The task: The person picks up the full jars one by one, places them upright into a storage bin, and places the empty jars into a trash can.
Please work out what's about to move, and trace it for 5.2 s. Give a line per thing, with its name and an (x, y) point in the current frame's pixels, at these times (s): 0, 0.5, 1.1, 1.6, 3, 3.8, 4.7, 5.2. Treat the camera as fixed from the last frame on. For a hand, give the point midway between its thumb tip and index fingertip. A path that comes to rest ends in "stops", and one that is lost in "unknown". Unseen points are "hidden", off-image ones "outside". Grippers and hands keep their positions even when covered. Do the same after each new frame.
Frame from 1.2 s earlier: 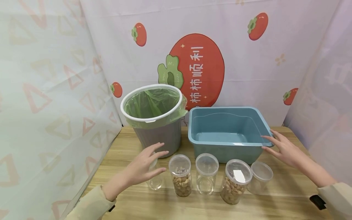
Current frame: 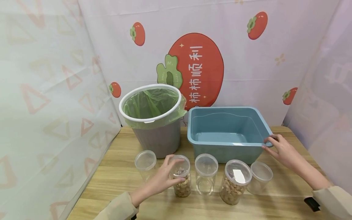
clear lidded jar of mixed nuts: (181, 176) (181, 175) (178, 159) (180, 146) (205, 115) (207, 126) (206, 132) (205, 133)
left hand: (185, 171) (184, 166) (181, 149) (183, 133) (211, 97) (214, 113) (212, 125) (211, 128)

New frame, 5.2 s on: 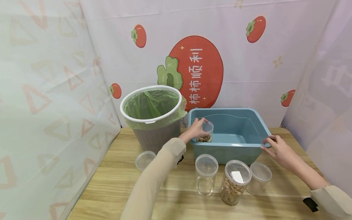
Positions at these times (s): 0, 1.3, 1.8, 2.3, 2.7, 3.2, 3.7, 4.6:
clear jar of nuts with white label: (234, 183) (234, 183) (234, 183) (234, 183) (234, 183) (234, 183) (235, 183) (239, 177)
left hand: (211, 129) (228, 150) (243, 170) (250, 180) (251, 182) (251, 182) (250, 182) (254, 171)

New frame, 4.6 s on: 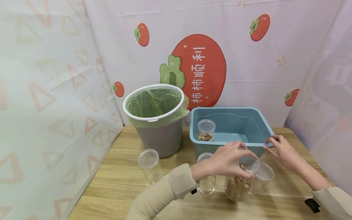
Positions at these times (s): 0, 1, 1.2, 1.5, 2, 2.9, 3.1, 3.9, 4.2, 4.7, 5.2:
clear jar of nuts with white label: (241, 177) (241, 147) (240, 139) (237, 128) (234, 119) (229, 128) (227, 131) (226, 136) stops
left hand: (256, 170) (257, 131) (255, 122) (252, 109) (247, 101) (240, 119) (239, 123) (235, 133) (235, 135) (233, 136) (225, 131)

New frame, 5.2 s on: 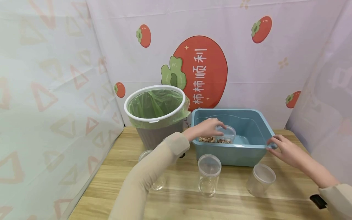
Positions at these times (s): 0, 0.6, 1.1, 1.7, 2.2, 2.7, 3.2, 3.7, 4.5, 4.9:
empty frosted plastic jar: (261, 180) (261, 180) (261, 180) (261, 180) (261, 180) (261, 180) (259, 179) (260, 172) (255, 155) (247, 145)
left hand: (226, 133) (209, 130) (184, 123) (156, 120) (148, 121) stops
right hand: (270, 150) (268, 155) (265, 165) (264, 172) (262, 174) (260, 175) (259, 174) (260, 166) (255, 149) (246, 136)

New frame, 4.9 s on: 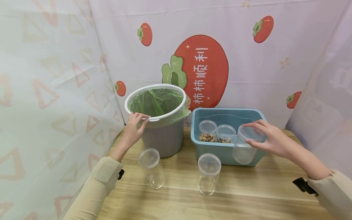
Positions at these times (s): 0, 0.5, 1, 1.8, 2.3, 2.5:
empty frosted plastic jar: (247, 145) (235, 132) (224, 122) (204, 101) (191, 90) (183, 90)
right hand: (247, 136) (235, 123) (224, 112) (204, 89) (191, 77) (183, 76)

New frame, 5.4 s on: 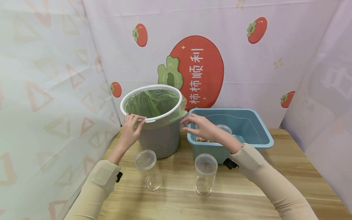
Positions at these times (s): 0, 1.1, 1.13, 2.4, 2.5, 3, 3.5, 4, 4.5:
empty clear lidded jar: (205, 175) (205, 175) (205, 175) (205, 175) (205, 175) (202, 170) (201, 161) (199, 148) (197, 134)
right hand: (183, 128) (198, 159) (198, 160) (200, 169) (200, 169) (199, 163) (200, 151) (201, 139) (202, 122)

